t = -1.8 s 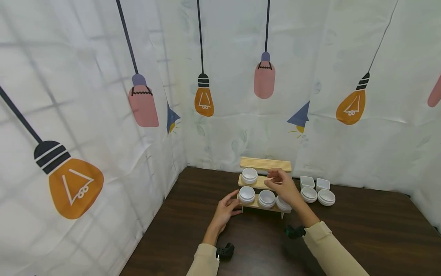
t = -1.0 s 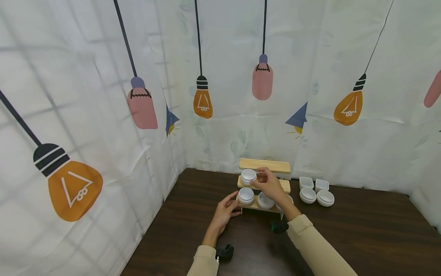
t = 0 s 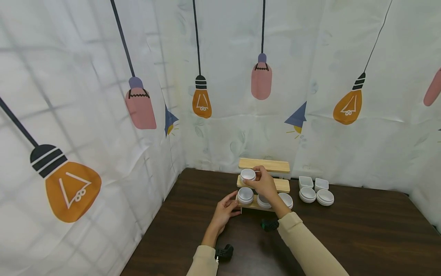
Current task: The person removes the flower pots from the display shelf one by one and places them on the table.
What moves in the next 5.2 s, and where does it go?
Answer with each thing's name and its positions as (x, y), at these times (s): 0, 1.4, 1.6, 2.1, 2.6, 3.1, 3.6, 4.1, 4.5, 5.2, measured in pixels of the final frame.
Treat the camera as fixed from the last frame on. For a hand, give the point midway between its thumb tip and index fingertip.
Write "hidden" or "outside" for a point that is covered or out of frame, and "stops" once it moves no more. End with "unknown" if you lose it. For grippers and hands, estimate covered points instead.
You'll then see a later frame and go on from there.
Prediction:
round white flower pot: (248, 176) (251, 175) (252, 175) (256, 176) (258, 176) (263, 178) (270, 180) (275, 182) (278, 184) (284, 186)
right hand: (242, 176) (245, 176) (246, 175) (250, 175) (252, 175) (257, 178) (263, 179) (269, 182) (272, 184) (279, 186)

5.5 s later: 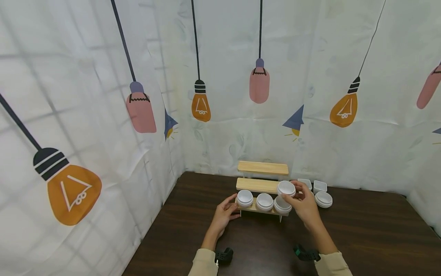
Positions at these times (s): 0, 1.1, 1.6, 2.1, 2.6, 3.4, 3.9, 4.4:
round white flower pot: (287, 189) (298, 194) (303, 195) (306, 199) (309, 202) (309, 207) stops
right hand: (281, 190) (294, 194) (299, 195) (303, 198) (305, 202) (306, 208) stops

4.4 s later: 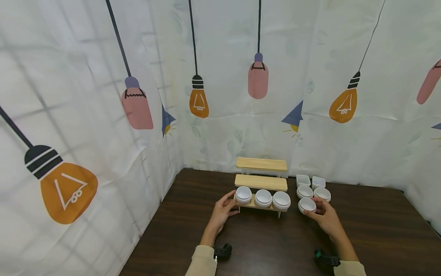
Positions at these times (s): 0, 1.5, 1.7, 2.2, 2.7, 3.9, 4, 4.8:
right hand: (303, 207) (303, 208) (303, 208) (303, 207) (306, 203) (287, 197) (286, 198) (278, 200)

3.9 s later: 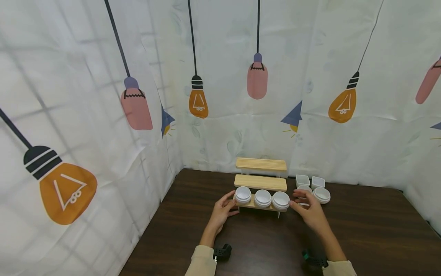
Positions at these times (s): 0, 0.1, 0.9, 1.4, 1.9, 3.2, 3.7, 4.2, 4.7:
round white flower pot: (280, 201) (280, 201) (281, 201) (281, 200) (281, 201) (283, 201) (286, 200) (289, 199) (291, 199)
right hand: (287, 197) (285, 198) (277, 200) (276, 201) (276, 201) (278, 201) (280, 200) (285, 198) (287, 198)

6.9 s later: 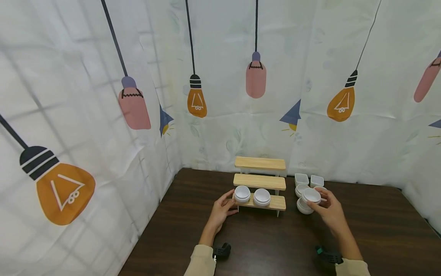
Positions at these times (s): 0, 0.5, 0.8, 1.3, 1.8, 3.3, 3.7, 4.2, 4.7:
round white flower pot: (311, 197) (315, 199) (318, 199) (325, 202) (327, 205) (324, 208) stops
right hand: (307, 196) (312, 199) (314, 199) (321, 202) (324, 206) (320, 208) stops

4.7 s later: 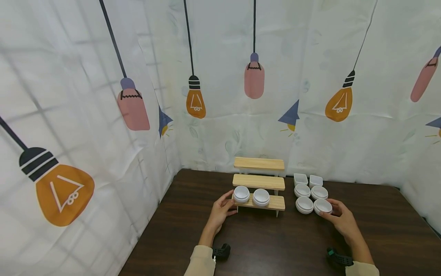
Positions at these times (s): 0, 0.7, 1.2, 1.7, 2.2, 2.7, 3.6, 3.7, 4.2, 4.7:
right hand: (319, 208) (320, 207) (325, 201) (309, 195) (281, 199) (268, 202) (257, 198) stops

